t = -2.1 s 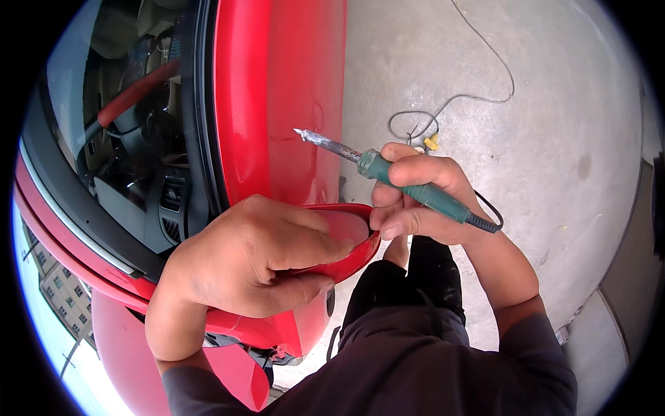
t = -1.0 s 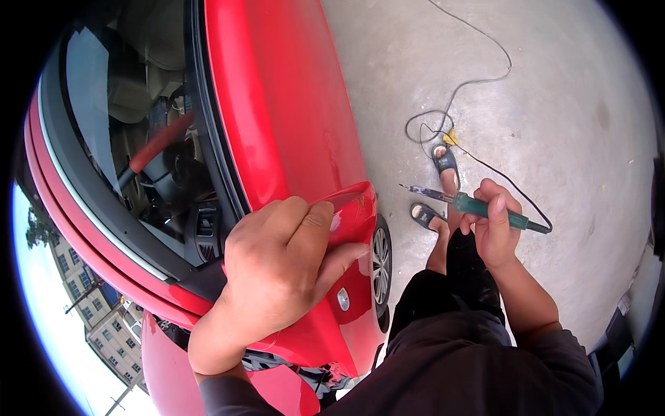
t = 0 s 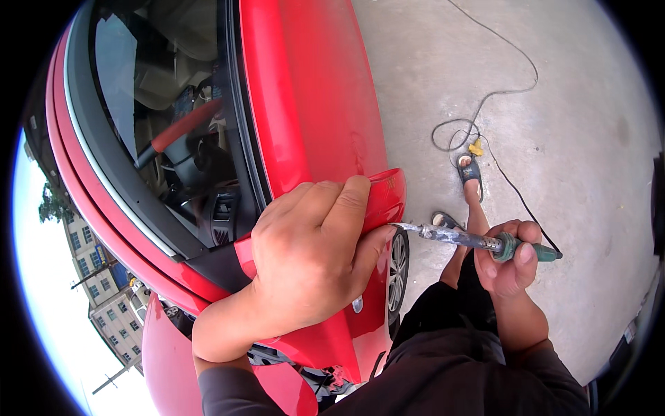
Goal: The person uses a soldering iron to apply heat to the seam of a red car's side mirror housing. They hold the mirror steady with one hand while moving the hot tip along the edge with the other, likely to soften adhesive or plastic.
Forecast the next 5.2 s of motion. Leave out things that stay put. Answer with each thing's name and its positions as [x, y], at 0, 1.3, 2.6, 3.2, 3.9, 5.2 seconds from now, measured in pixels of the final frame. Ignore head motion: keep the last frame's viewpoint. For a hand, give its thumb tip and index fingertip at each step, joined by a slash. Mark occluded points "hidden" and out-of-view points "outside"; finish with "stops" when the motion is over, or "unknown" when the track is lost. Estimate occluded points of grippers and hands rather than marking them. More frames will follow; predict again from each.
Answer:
green-handled soldering iron: [501, 246] [485, 234] [481, 246] [492, 252] [471, 261] [488, 243]
left hand: [374, 234]/[365, 182] [367, 245]/[365, 183] [364, 249]/[354, 188] [365, 248]/[359, 187] [361, 249]/[362, 183] [359, 243]/[358, 185]
right hand: [529, 247]/[517, 248] [512, 229]/[508, 241] [505, 245]/[506, 256] [521, 250]/[516, 253] [493, 264]/[493, 273] [515, 246]/[503, 253]

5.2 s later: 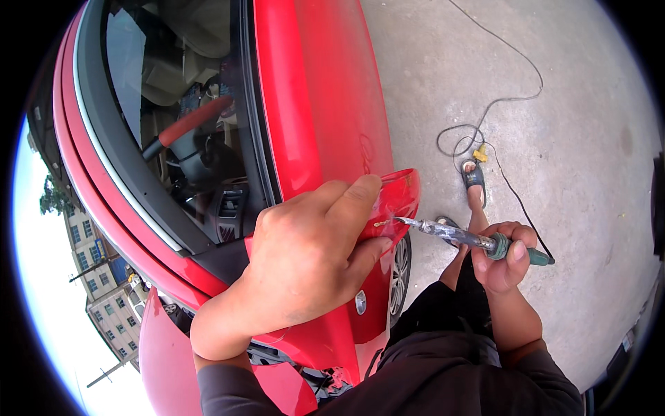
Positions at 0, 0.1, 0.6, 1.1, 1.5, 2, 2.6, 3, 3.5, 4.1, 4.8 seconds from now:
green-handled soldering iron: [495, 245] [494, 245] [492, 242] [496, 242] [497, 239] [490, 240] [491, 240] [501, 242] [494, 238] [492, 237] [491, 219]
right hand: [521, 248]/[508, 255] [521, 247]/[504, 255] [518, 240]/[504, 250] [521, 240]/[511, 248] [521, 240]/[512, 245] [515, 242]/[505, 249] [515, 240]/[502, 244] [526, 239]/[517, 251] [518, 240]/[510, 245] [516, 241]/[504, 248] [520, 205]/[503, 220]

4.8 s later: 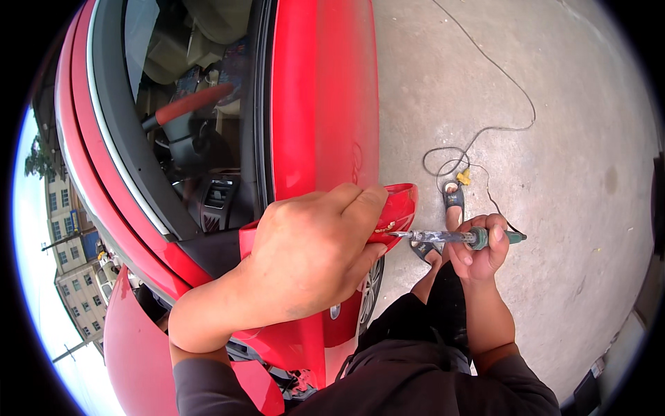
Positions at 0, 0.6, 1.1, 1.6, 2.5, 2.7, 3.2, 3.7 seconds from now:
green-handled soldering iron: [474, 238] [470, 228] [473, 223] [470, 225] [474, 220] [474, 219] [474, 218] [474, 225]
right hand: [502, 228]/[484, 241] [495, 215]/[479, 227] [497, 208]/[488, 228] [496, 210]/[484, 229] [496, 203]/[490, 224] [496, 202]/[490, 223] [495, 202]/[489, 223] [496, 208]/[489, 229]

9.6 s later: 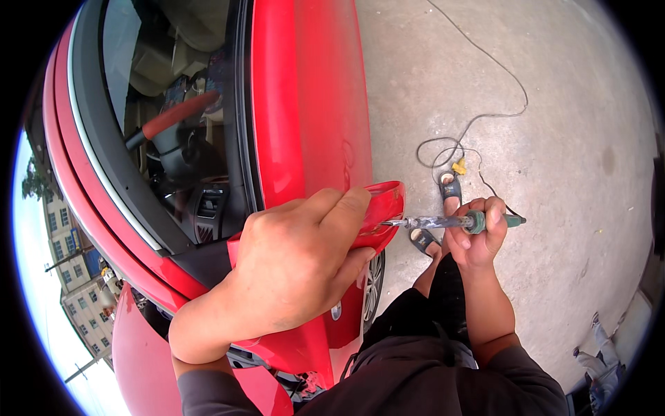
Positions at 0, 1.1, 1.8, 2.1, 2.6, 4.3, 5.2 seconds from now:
right hand: [497, 210]/[481, 225] [510, 206]/[495, 223] [502, 207]/[484, 222] [500, 212]/[488, 222] [501, 217]/[486, 218] [501, 210]/[489, 229] [500, 216]/[487, 224]

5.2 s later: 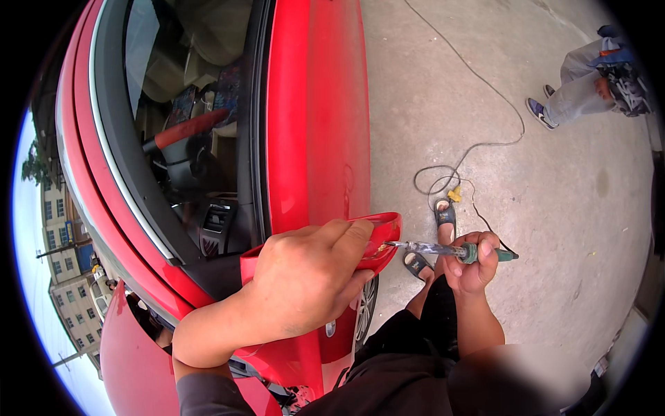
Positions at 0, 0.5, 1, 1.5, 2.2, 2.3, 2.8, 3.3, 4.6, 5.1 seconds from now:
green-handled soldering iron: [465, 253] [463, 258] [462, 258] [461, 258] [453, 245] stops
right hand: [487, 245]/[474, 252] [484, 249]/[471, 262] [484, 252]/[471, 261] [483, 253]/[469, 261] [474, 235]/[468, 243] stops

